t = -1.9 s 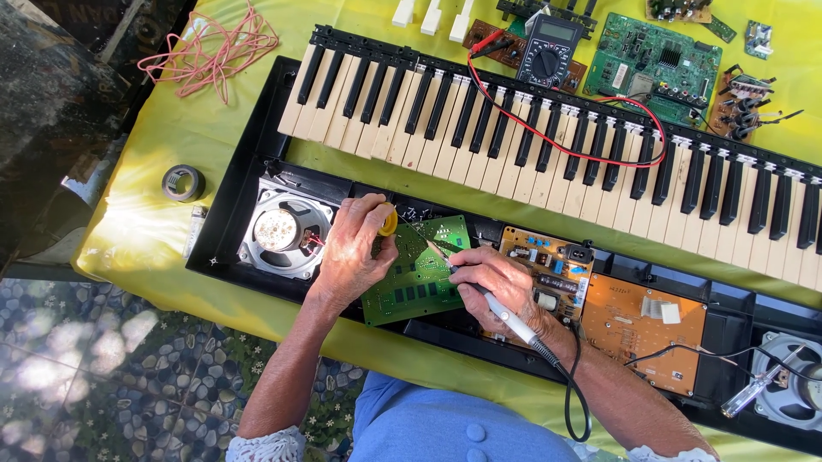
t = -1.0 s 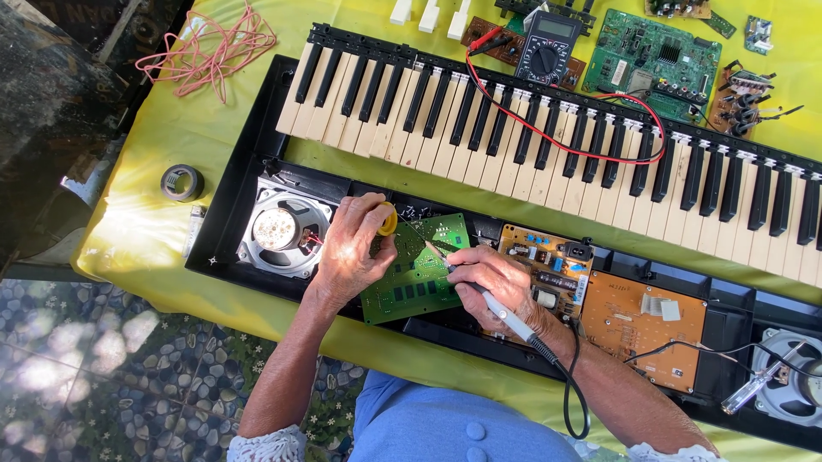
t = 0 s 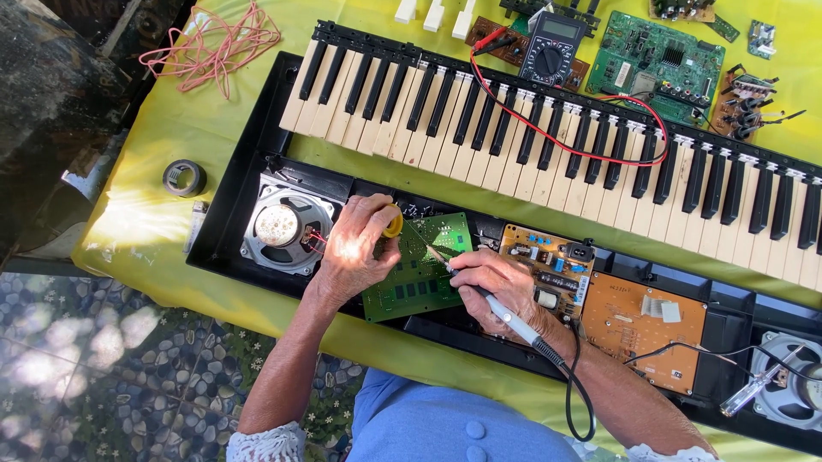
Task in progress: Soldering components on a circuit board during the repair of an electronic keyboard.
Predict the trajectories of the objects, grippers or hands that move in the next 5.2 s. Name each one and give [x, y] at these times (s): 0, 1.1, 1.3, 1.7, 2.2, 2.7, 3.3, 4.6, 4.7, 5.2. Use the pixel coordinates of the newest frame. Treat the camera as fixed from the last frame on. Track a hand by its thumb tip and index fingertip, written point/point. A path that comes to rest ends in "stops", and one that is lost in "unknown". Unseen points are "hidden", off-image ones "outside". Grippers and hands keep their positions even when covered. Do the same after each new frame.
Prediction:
left hand: [394, 234]/[400, 213] [385, 232]/[392, 208] [385, 232]/[392, 208] [388, 234]/[396, 208] [386, 240]/[396, 215] [383, 244]/[390, 220] [381, 245]/[389, 221] [384, 240]/[388, 216] [384, 240]/[388, 216] [379, 237]/[382, 214]

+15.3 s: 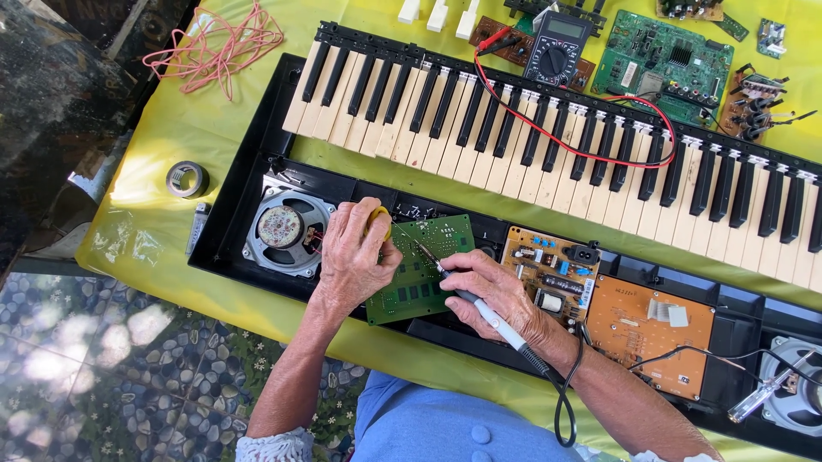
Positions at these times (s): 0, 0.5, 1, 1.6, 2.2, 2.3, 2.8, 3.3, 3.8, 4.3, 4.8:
right hand: [448, 297]/[443, 288] [455, 295]/[447, 288] [454, 294]/[447, 286] [461, 287]/[453, 281] [458, 293]/[449, 288] [457, 292]/[450, 287] [456, 287]/[450, 282] [458, 287]/[451, 283] [459, 283]/[451, 277] stops

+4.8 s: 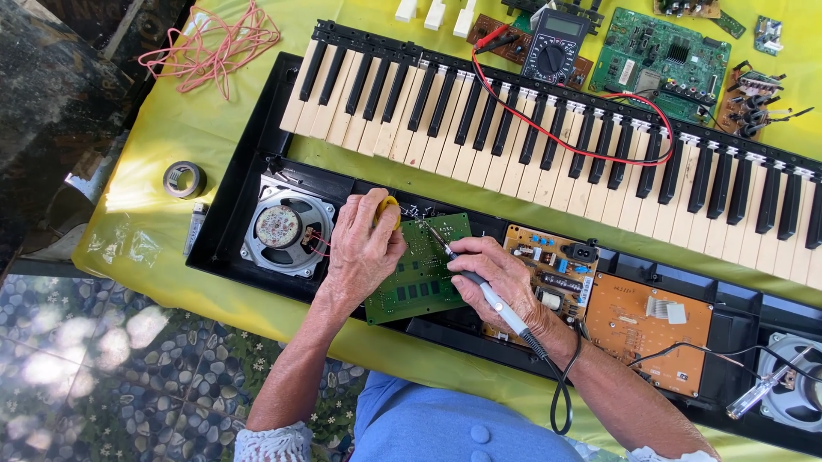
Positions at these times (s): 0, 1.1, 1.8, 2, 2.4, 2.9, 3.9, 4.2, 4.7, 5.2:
white and grey soldering iron: [497, 303] [512, 305] [510, 299] [513, 303] [512, 294] [517, 283] [554, 256] [549, 251] [534, 248] [541, 251]
yellow solder wire spool: [388, 213] [397, 216] [395, 215] [381, 218] [351, 259] [342, 258] [335, 258] [331, 257] [332, 258] [341, 241]
left hand: [393, 226]/[396, 210] [400, 230]/[403, 215] [398, 230]/[400, 214] [389, 232]/[392, 216] [366, 265]/[353, 246] [359, 263]/[337, 247] [354, 261]/[338, 248] [350, 258]/[334, 249] [352, 262]/[314, 245] [356, 250]/[324, 224]
right hand: [456, 274]/[452, 268] [471, 270]/[462, 270] [470, 266]/[464, 264] [473, 267]/[464, 263] [467, 265]/[469, 260] [464, 267]/[467, 259] [492, 236]/[505, 224] [490, 239]/[503, 226] [488, 240]/[496, 231] [484, 243]/[492, 234]

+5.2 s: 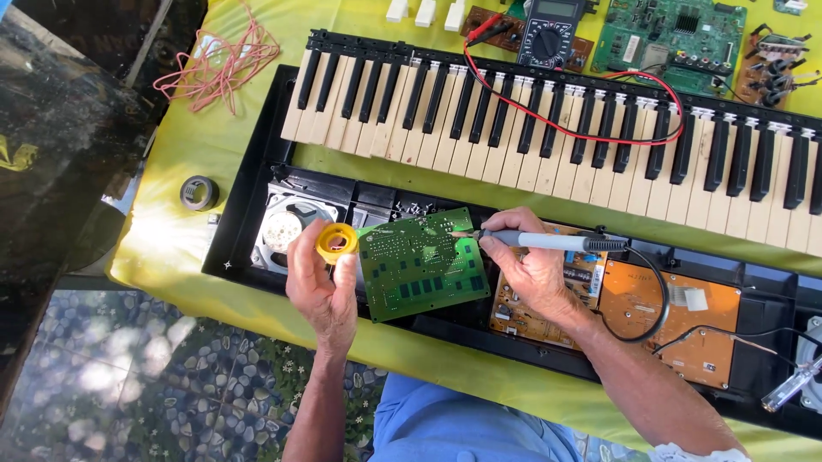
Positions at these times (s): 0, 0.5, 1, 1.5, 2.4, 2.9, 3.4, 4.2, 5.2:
white and grey soldering iron: [539, 240] [538, 247] [521, 251] [509, 258] [504, 261] [504, 266] [509, 244] [500, 255] [500, 260]
yellow solder wire spool: [337, 243] [357, 245] [372, 237] [393, 221] [401, 227] [394, 226] [398, 234] [406, 236] [422, 243]
left hand: [352, 251]/[319, 227] [375, 256]/[332, 228] [391, 249]/[360, 221] [407, 233]/[387, 204] [414, 238]/[404, 213] [407, 237]/[393, 214] [408, 244]/[399, 220] [414, 249]/[404, 224] [427, 252]/[423, 228]
right hand: [481, 236]/[488, 226] [479, 235]/[485, 226] [474, 243]/[475, 232] [461, 247]/[464, 235] [466, 251]/[459, 240] [468, 257]/[464, 242] [474, 241]/[473, 225] [471, 247]/[472, 235] [471, 256]/[472, 240]

